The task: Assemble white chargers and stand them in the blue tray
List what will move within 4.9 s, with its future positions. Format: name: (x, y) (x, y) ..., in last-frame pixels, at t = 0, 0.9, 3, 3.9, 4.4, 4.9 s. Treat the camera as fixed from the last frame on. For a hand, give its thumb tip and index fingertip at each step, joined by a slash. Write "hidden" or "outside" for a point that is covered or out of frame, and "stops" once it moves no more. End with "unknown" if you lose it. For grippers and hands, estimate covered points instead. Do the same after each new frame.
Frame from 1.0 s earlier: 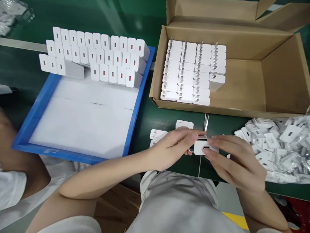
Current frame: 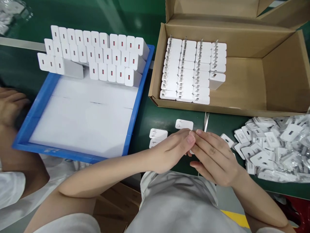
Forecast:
white USB charger: (193, 144) (203, 143) (59, 70) (85, 69) stops
white USB charger: (184, 125) (184, 125) (184, 125) (213, 150) (196, 139) (206, 139)
left hand: (199, 135)/(201, 151) (199, 143)/(208, 135) (66, 56)/(71, 60) (218, 140)/(214, 139) (206, 153)/(207, 123) (205, 147)/(212, 129)
right hand: (192, 162)/(190, 146) (206, 147)/(209, 134) (214, 140)/(214, 128) (208, 158)/(215, 138) (198, 155)/(208, 131) (208, 148)/(206, 142)

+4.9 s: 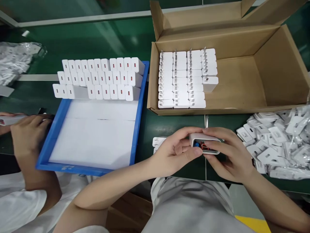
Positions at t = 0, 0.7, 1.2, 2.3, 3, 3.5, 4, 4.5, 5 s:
white USB charger: (205, 143) (206, 142) (206, 141) (197, 144) (201, 139) (200, 141) (202, 138) (202, 139) (203, 143)
left hand: (202, 152)/(208, 133) (202, 147)/(210, 133) (200, 142)/(207, 132) (204, 152)/(203, 137) (195, 135)/(203, 130) (199, 141)/(206, 131) (194, 135)/(202, 128) (194, 136)/(203, 129) (197, 137)/(205, 132)
right hand: (208, 151)/(203, 146) (212, 152)/(206, 147) (217, 152)/(224, 135) (227, 140)/(224, 135) (205, 152)/(204, 144) (208, 150)/(200, 147) (227, 144)/(229, 139) (225, 143)/(221, 137) (230, 146)/(229, 136)

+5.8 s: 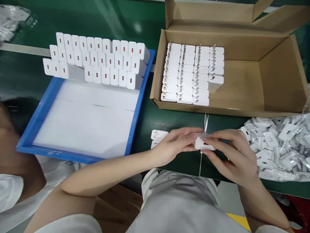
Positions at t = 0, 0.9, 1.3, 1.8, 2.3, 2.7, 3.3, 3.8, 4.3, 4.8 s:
white USB charger: (202, 139) (206, 142) (203, 152) (80, 82) (82, 79) (79, 72) stops
white USB charger: (169, 97) (169, 97) (169, 97) (169, 97) (169, 97) (170, 96) (163, 92) (201, 137) (205, 132) (205, 139)
white slotted end cap: (205, 144) (207, 146) (204, 165) hidden hidden hidden hidden hidden hidden hidden
left hand: (202, 134)/(206, 131) (202, 144)/(210, 133) (203, 163)/(203, 136) (60, 76)/(68, 78) (71, 66)/(73, 67) (167, 98)/(168, 96) (155, 86)/(163, 92) (207, 124)/(202, 123) (208, 147)/(210, 122) (211, 144)/(218, 128)
right hand: (207, 148)/(204, 140) (212, 145)/(217, 139) unknown

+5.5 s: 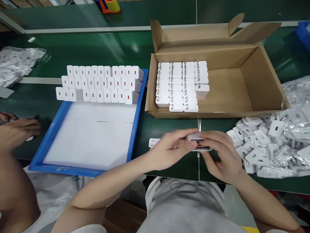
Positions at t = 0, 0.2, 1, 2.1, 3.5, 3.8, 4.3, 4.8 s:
white USB charger: (199, 142) (199, 142) (192, 141) (198, 142) (199, 145) stops
left hand: (197, 144)/(203, 131) (198, 144)/(203, 132) (199, 145)/(203, 139) (186, 129)/(204, 136) (191, 143)/(200, 137) (189, 139)/(200, 136) (190, 145)/(202, 135) (186, 143)/(201, 136)
right hand: (205, 150)/(198, 145) (204, 151)/(198, 145) (212, 159)/(215, 138) (200, 153)/(190, 151) (199, 146)/(205, 141) (198, 147)/(203, 141) (202, 146)/(209, 143) (201, 148)/(205, 143)

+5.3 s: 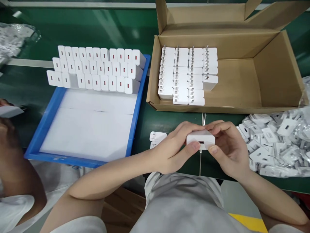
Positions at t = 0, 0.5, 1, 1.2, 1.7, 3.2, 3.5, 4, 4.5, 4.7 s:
white USB charger: (201, 138) (199, 139) (194, 135) (194, 134) (200, 141) (198, 144) stops
white slotted end cap: (201, 142) (199, 141) (194, 137) (194, 136) (200, 144) stops
metal tweezers: (203, 123) (203, 123) (218, 129) (226, 133) (255, 145) (240, 141) (229, 138) (229, 142) (222, 148) (217, 152)
left hand: (199, 145)/(210, 129) (194, 136)/(206, 131) (190, 133)/(201, 125) (189, 130)/(201, 125) (197, 141)/(201, 133) (198, 140)/(193, 139) (198, 140)/(193, 140) (198, 141)/(192, 142) (199, 143)/(193, 144) (199, 146)/(193, 147)
right hand: (209, 145)/(213, 137) (214, 138)/(210, 127) (206, 138)/(199, 137) (207, 138)/(200, 138) (234, 151)/(236, 147) (215, 146)/(212, 149) (213, 144)/(209, 145) (211, 145)/(207, 151) (210, 149)/(207, 155) (210, 149)/(206, 156)

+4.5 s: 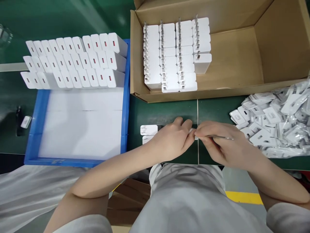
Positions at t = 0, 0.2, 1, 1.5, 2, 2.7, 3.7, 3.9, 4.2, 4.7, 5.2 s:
white USB charger: (193, 133) (193, 133) (194, 129) (192, 129) (191, 130) (189, 126) (191, 128) (191, 129) (191, 127) (195, 125) (194, 128)
white slotted end cap: (194, 134) (194, 134) (194, 132) (191, 132) (191, 132) (189, 128) (191, 131) (191, 131) (190, 130) (196, 134) (194, 133)
metal tweezers: (215, 137) (210, 141) (271, 96) (195, 117) stops
left hand: (194, 133)/(188, 134) (194, 135)/(188, 137) (189, 127)/(197, 121) (184, 126)/(196, 118) (186, 129)/(196, 119) (185, 125)/(195, 118) (183, 125)/(198, 118) (184, 126)/(199, 117) (185, 126)/(197, 113) (184, 133)/(193, 108) (188, 130)/(195, 116)
right hand: (203, 138)/(200, 146) (203, 139)/(198, 147) (240, 102)/(236, 101) (205, 126)/(195, 112) (193, 140)/(191, 125) (197, 128)/(196, 114) (197, 130)/(198, 124) (197, 130)/(199, 123) (198, 128)/(199, 123) (203, 134)/(206, 121) (202, 133)/(205, 123)

